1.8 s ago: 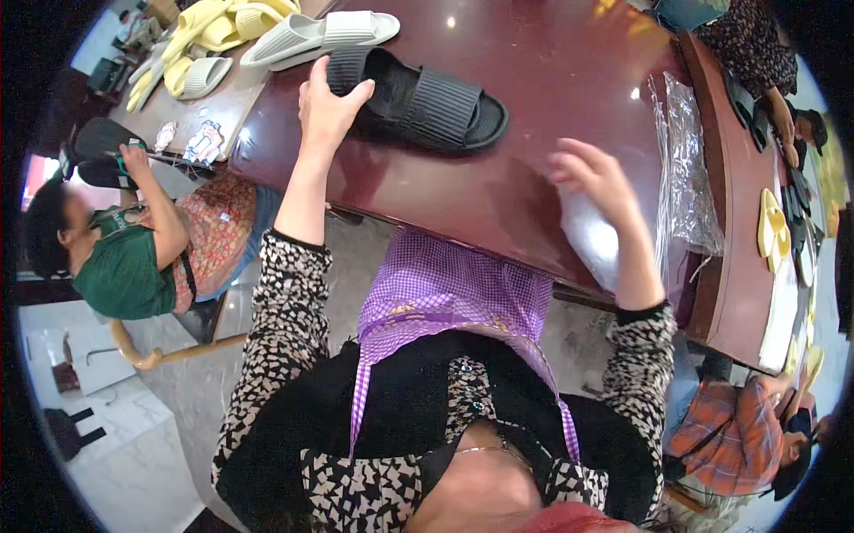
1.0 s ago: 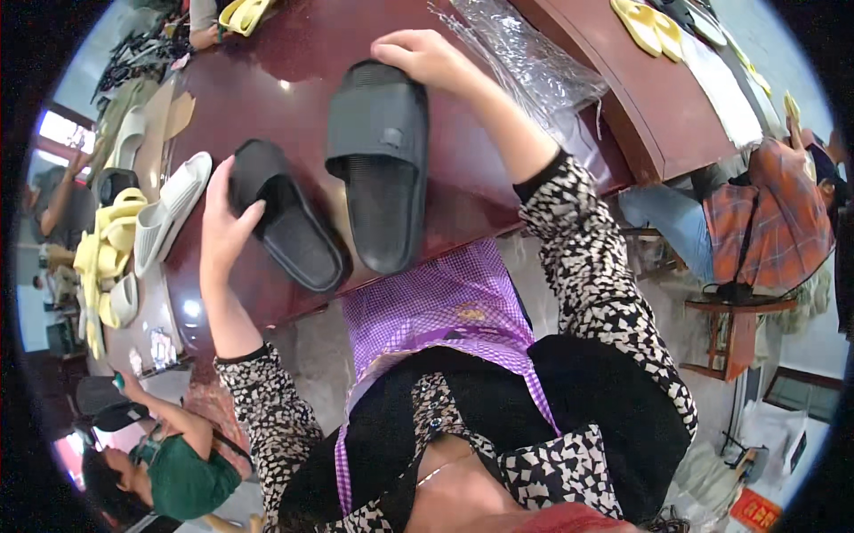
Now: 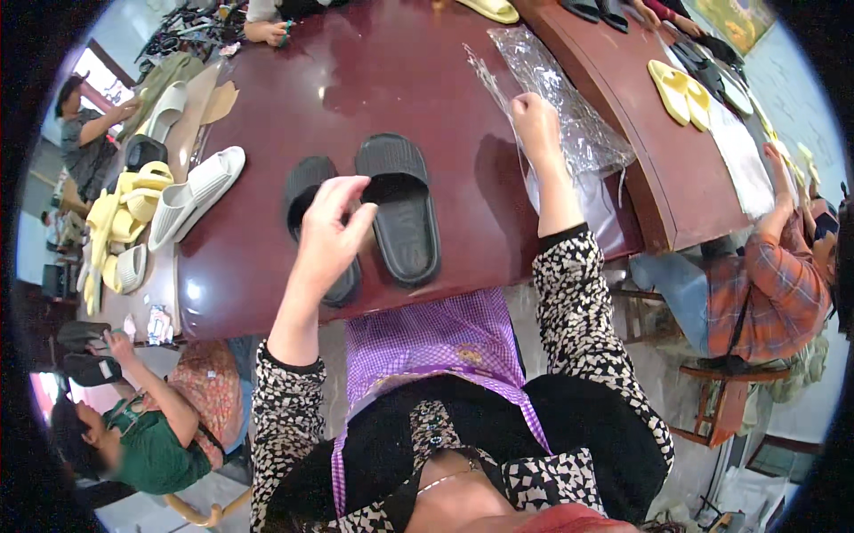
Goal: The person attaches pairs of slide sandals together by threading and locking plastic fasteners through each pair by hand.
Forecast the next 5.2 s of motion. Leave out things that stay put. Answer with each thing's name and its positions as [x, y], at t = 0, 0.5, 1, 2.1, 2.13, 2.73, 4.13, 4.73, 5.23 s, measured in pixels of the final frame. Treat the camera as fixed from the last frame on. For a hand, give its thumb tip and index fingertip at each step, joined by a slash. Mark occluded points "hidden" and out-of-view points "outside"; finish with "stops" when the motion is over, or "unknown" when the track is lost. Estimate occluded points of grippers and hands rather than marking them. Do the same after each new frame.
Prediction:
bundle of plastic fasteners: [518, 123] [523, 121] [503, 131] [529, 140] [527, 137] [527, 150] stops
thin plastic fastener: hidden hidden [457, 89] [295, 102] [294, 108] [332, 193] [355, 297] [348, 224] [347, 190]
left hand: [369, 207]/[364, 181] [490, 103]/[496, 89] [456, 98]/[461, 93] [281, 105]/[289, 105] [281, 111]/[289, 112] [317, 207]/[318, 204] [327, 314]/[326, 306] [322, 244]/[320, 239] [324, 206]/[323, 202]
right hand: [516, 101]/[518, 102] [499, 97]/[496, 100] [495, 104]/[505, 99] [524, 123]/[533, 125] [523, 123]/[533, 124] [388, 174]/[377, 156] [395, 293]/[389, 283] [377, 218]/[381, 215] [402, 167]/[393, 159]

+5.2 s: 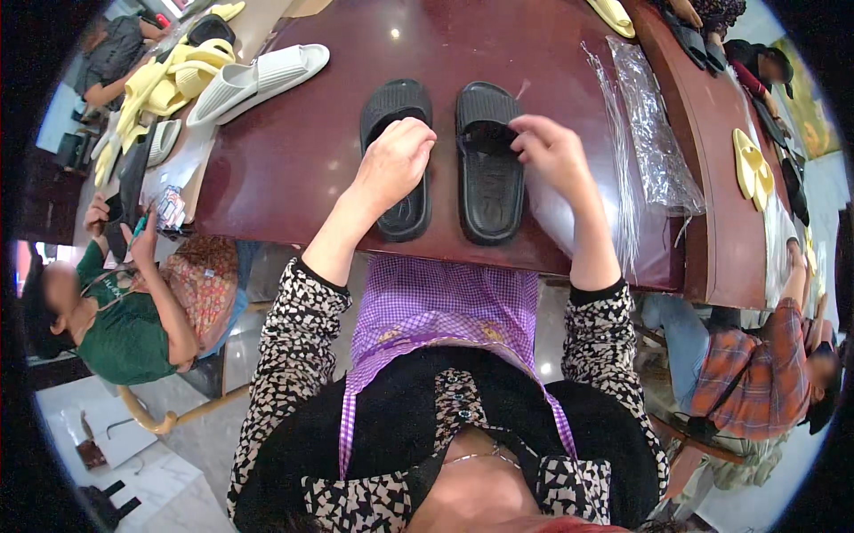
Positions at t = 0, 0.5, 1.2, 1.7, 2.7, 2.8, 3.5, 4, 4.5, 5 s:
thin plastic fastener: [460, 137] [465, 144] [482, 162] [490, 165] [493, 180] stops
left hand: [430, 144]/[431, 140] [432, 152]/[433, 151] [460, 166]/[463, 162] [468, 174]/[475, 163] [487, 95]/[490, 96] [485, 96]/[490, 95] [491, 112]/[504, 100] [492, 101]/[497, 102] [480, 92]/[483, 92] [484, 100]/[484, 100]
right hand: [520, 137]/[513, 126] [525, 95]/[535, 109] [464, 85]/[451, 80] [481, 85]/[473, 79] [525, 84]/[521, 75] [524, 87]/[518, 78] [499, 114]/[498, 101] [506, 105]/[507, 93] [503, 113]/[503, 106] [501, 116]/[501, 108]

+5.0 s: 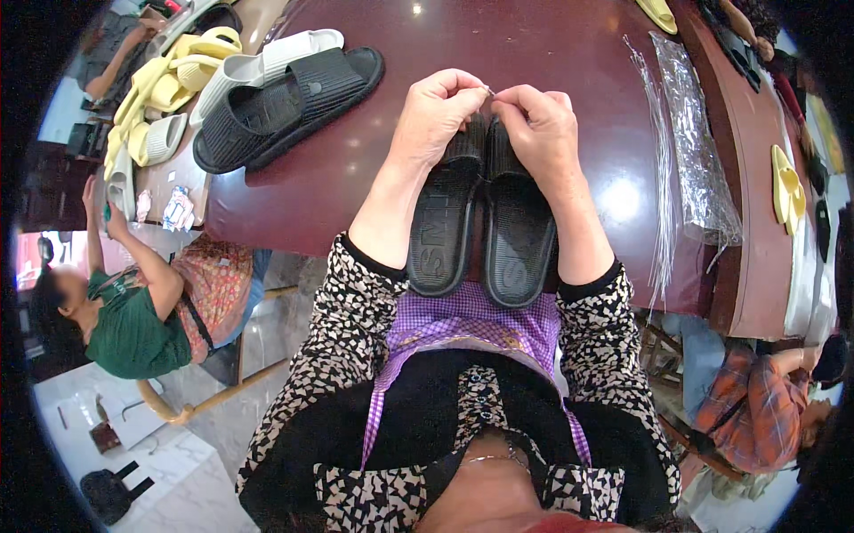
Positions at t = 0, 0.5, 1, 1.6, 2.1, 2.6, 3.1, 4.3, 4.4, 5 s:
black slide sandal: [444, 211] [444, 211] [437, 189] [495, 153] [769, 159] [788, 144] stops
black slide sandal: [518, 213] [518, 213] [516, 194] [573, 161] [798, 175] [816, 165] stops
black slide sandal: [246, 128] [246, 128] [246, 128] [280, 98] [301, 110] [365, 78] [438, 119] [451, 114] stops
black slide sandal: [320, 89] [320, 89] [320, 89] [344, 72] [384, 85] [489, 79] [578, 154] [545, 139] stops
bundle of plastic fasteners: [663, 168] [663, 168] [663, 168] [663, 168] [663, 168] [663, 168] [663, 168] [663, 112] [663, 115] [665, 125]
thin plastic fastener: [486, 177] [491, 129] [475, 104] [551, 68] hidden hidden hidden hidden hidden hidden
thin plastic fastener: hidden hidden hidden hidden hidden hidden hidden [632, 74] [638, 72] [540, 10]
left hand: [484, 91]/[484, 91] [470, 76]/[475, 70] [289, 132]/[270, 123] [264, 96]/[226, 98] [275, 98]/[247, 90] [327, 77]/[290, 52] [398, 100]/[419, 24] [632, 59]/[630, 61] [625, 54]/[623, 57] outside
right hand: [501, 108]/[501, 99] [526, 87]/[526, 79] [485, 188]/[509, 182] [551, 132]/[562, 147] [793, 111]/[788, 111] [579, 61]/[560, 65] [622, 38]/[612, 36] [644, 83]/[643, 77] [648, 94]/[653, 88] [658, 112]/[663, 115]

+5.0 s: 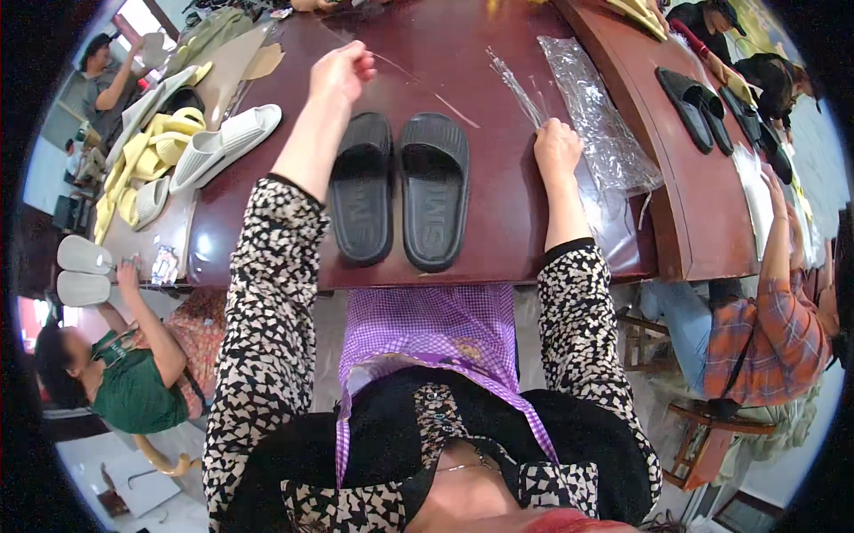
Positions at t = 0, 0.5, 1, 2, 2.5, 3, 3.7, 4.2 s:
thin plastic fastener: [416, 80] [367, 123] [391, 196] [404, 242] [414, 171] [422, 170] [407, 173] [400, 169]
left hand: [363, 45]/[365, 47] [336, 124]/[341, 124] [358, 181]/[371, 187] [373, 227]/[380, 241] [392, 162]/[397, 172] [391, 157]/[397, 169] [385, 155]/[392, 169] [388, 161]/[393, 176]
right hand: [542, 129]/[548, 129] [469, 107]/[468, 91] [431, 203]/[430, 198] [431, 234]/[436, 232] [433, 165]/[438, 164] [469, 116]/[480, 119] [395, 94]/[396, 95] [381, 98]/[381, 100]

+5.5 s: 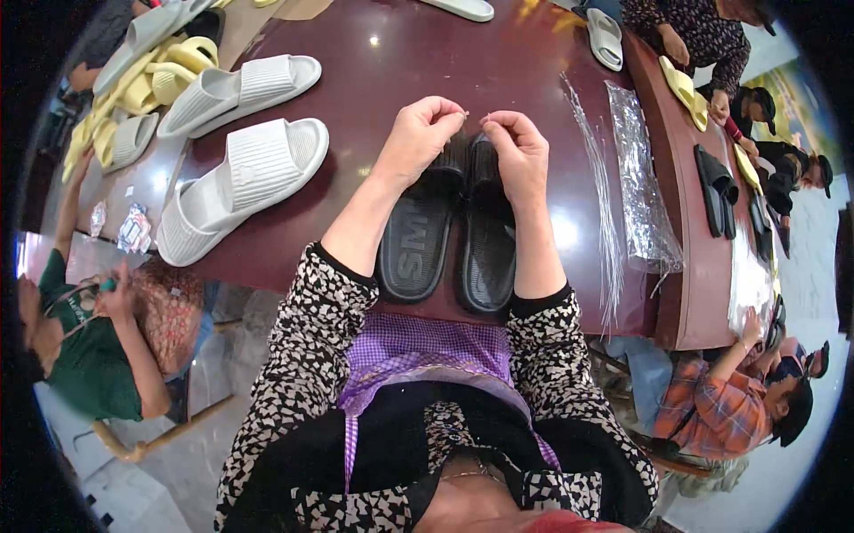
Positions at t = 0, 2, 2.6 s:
thin plastic fastener: [466, 173] [480, 129] hidden
left hand: [463, 116]/[465, 116] [467, 117]/[469, 108] [419, 233]/[432, 123]
right hand: [487, 125]/[485, 119] [500, 118]/[501, 114] [678, 315]/[644, 285]

